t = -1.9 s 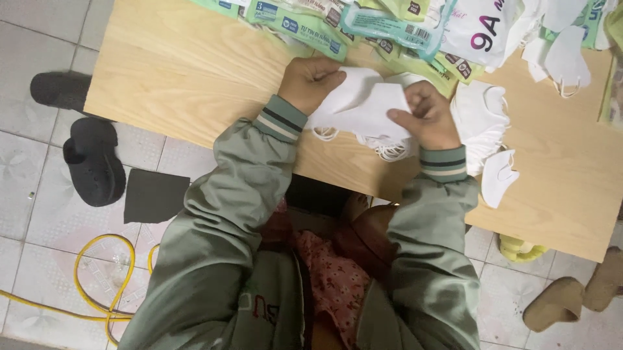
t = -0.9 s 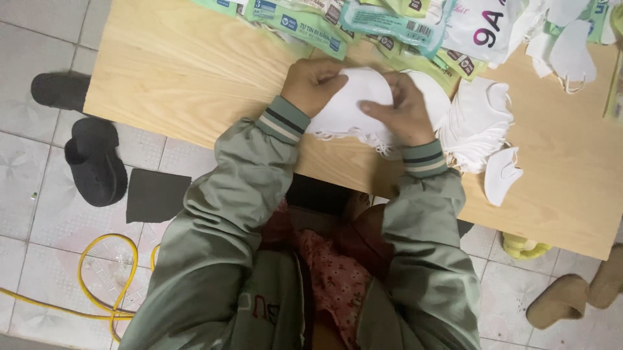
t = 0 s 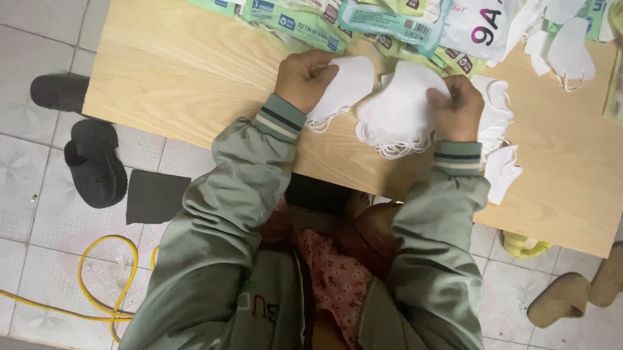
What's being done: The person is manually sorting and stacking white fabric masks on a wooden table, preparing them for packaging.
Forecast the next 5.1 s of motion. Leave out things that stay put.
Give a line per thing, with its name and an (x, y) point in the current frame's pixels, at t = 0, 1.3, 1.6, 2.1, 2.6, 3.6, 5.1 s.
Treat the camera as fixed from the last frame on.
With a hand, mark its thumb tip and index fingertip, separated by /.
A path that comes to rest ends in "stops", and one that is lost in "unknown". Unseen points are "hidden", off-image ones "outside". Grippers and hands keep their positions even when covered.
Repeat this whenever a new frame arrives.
white fabric mask: (404, 100) (353, 107) (349, 105) (345, 93) (344, 93) hidden hidden
white fabric mask: hidden hidden hidden (402, 105) (402, 105) (370, 109) (345, 87)
left hand: (334, 67)/(338, 58) (347, 79)/(352, 67) (347, 77)/(352, 67) (336, 67)/(339, 55) (336, 68)/(340, 56) (344, 71)/(346, 61) (330, 61)/(332, 49)
right hand: (434, 91)/(442, 90) (377, 94)/(384, 92) (371, 97)/(378, 93) (409, 100)/(430, 77) (408, 99)/(431, 75) (399, 92)/(408, 87) (438, 89)/(441, 83)

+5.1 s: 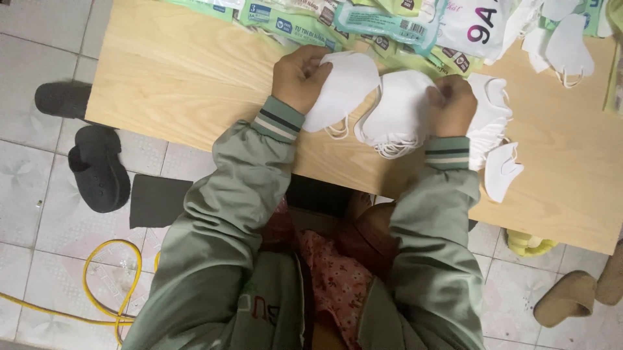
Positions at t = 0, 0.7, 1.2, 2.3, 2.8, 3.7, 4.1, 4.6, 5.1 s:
white fabric mask: (401, 105) (353, 103) (343, 96) (339, 91) hidden hidden hidden hidden hidden
white fabric mask: hidden hidden (392, 107) (390, 106) (349, 99) (342, 94) (342, 95) (341, 95) hidden
white fabric mask: hidden hidden hidden hidden hidden (399, 109) (399, 109) (400, 119) (351, 110)
left hand: (327, 64)/(329, 53) (338, 73)/(339, 61) (328, 71)/(335, 57) (330, 67)/(332, 54) (337, 73)/(338, 61) (330, 69)/(332, 58) (331, 70)/(333, 58) (331, 70)/(335, 60) (341, 79)/(344, 68)
right hand: (435, 90)/(438, 84) (387, 87)/(392, 86) (410, 86)/(406, 80) (420, 94)/(426, 83) (377, 86)/(380, 84) (412, 99)/(433, 83) (426, 98)/(431, 84) (434, 96)/(439, 92) (381, 86)/(384, 84)

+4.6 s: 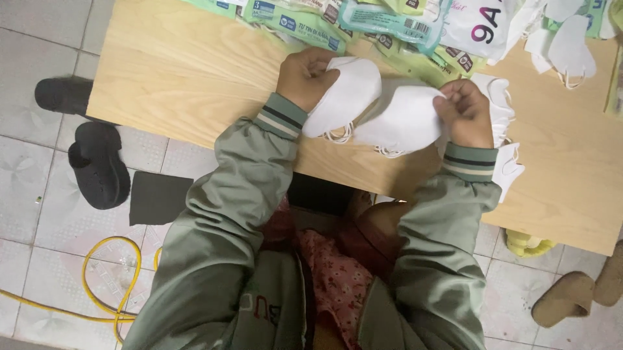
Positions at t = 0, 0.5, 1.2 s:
white fabric mask: (403, 120) (354, 110) (347, 107)
left hand: (334, 70)/(338, 60) (345, 79)/(348, 68) (337, 80)/(337, 69)
right hand: (437, 97)/(442, 93) (384, 86)/(388, 85) (409, 102)/(423, 85)

